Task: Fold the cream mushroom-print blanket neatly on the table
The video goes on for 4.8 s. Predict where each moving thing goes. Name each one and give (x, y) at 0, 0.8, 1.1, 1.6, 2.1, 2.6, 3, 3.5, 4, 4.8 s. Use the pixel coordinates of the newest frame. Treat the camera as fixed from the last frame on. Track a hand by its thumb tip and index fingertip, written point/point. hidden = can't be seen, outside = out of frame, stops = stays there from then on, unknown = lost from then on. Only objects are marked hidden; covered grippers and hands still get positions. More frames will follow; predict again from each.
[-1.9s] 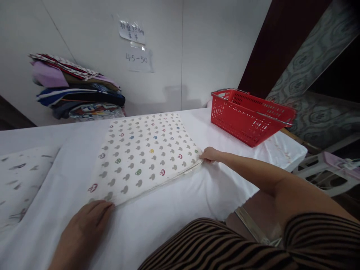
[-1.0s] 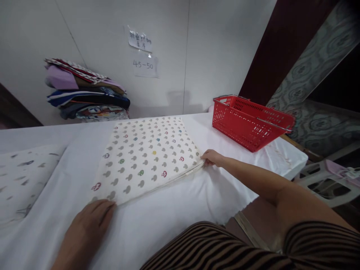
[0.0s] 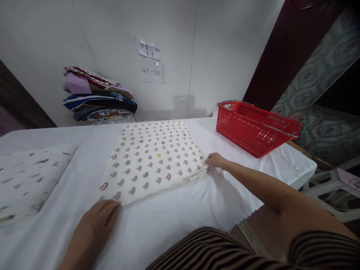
left hand: (120, 209)/(119, 205) (120, 210)/(119, 204) (120, 210)/(119, 205) (119, 210)/(120, 205) (118, 210)/(119, 204) (112, 211)/(120, 204) (115, 211)/(119, 203) (114, 212)/(119, 203) (112, 213)/(119, 204) (111, 214)/(121, 207)

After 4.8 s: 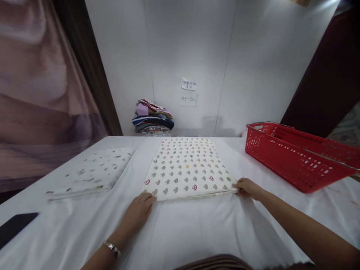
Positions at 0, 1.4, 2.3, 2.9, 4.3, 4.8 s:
left hand: (150, 203)/(157, 200) (187, 200)/(187, 202) (185, 197)/(184, 201) (183, 201)/(186, 201) (174, 202)/(186, 198) unknown

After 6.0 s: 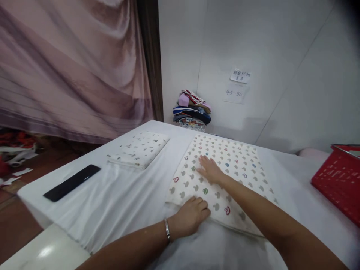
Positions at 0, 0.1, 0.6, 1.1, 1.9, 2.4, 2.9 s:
cream mushroom-print blanket: (224, 171) (224, 170) (220, 173) (219, 178) (223, 178) (222, 176) (220, 173)
left hand: (204, 217)/(207, 217) (204, 217)/(207, 217) (204, 219)/(208, 216) (163, 203)/(169, 199) (165, 201)/(168, 203) (160, 202)/(174, 194) (163, 192)/(174, 189)
right hand: (198, 168)/(198, 158) (184, 170)/(185, 160) (181, 175)/(182, 166) (218, 220)/(213, 214) (223, 225)/(216, 219) (271, 242)/(254, 227) (287, 237)/(271, 223)

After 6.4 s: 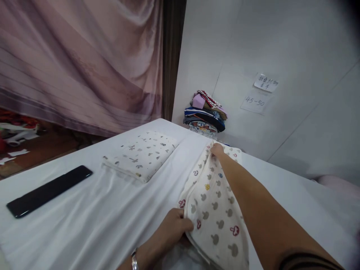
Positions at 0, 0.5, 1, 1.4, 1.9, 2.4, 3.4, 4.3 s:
cream mushroom-print blanket: (213, 197) (215, 197) (219, 201) (219, 202) (217, 200) (215, 194) (245, 219) (264, 224)
left hand: (191, 232)/(197, 233) (185, 231)/(187, 236) (192, 213)/(193, 213) (188, 215)/(189, 216) (183, 216)/(182, 215) (185, 208)/(178, 208) outside/(218, 249) (209, 157)/(203, 157)

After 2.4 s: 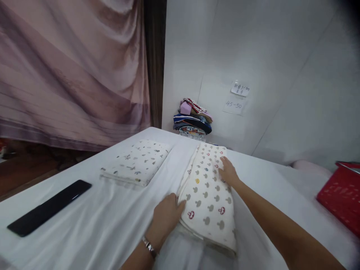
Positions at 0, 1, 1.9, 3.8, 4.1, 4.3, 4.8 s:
cream mushroom-print blanket: (208, 187) (231, 200) (248, 204) (228, 186) (225, 185) (230, 184) (241, 185)
left hand: (183, 201)/(177, 203) (229, 257)/(213, 228) (200, 157)/(195, 157) unknown
right hand: (219, 170)/(219, 158) (280, 241)/(265, 211) (315, 238)/(313, 231) (289, 187)/(295, 191) (281, 184)/(288, 183) (289, 192)/(295, 188) (276, 216)/(268, 211)

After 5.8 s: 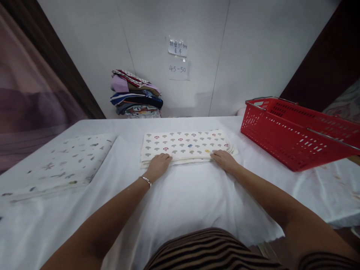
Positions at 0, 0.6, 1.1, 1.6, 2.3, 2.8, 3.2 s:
left hand: (166, 162)/(170, 161) (171, 162)/(176, 160) (183, 161)/(186, 162) (182, 162)/(186, 160) (182, 162)/(187, 160) (204, 156)/(203, 158) (229, 149)/(227, 151)
right hand: (214, 158)/(210, 156) (211, 158)/(207, 156) (204, 160)/(200, 159) (232, 148)/(229, 149) (228, 145)/(230, 148) (231, 149)/(232, 150) (231, 150)/(231, 150)

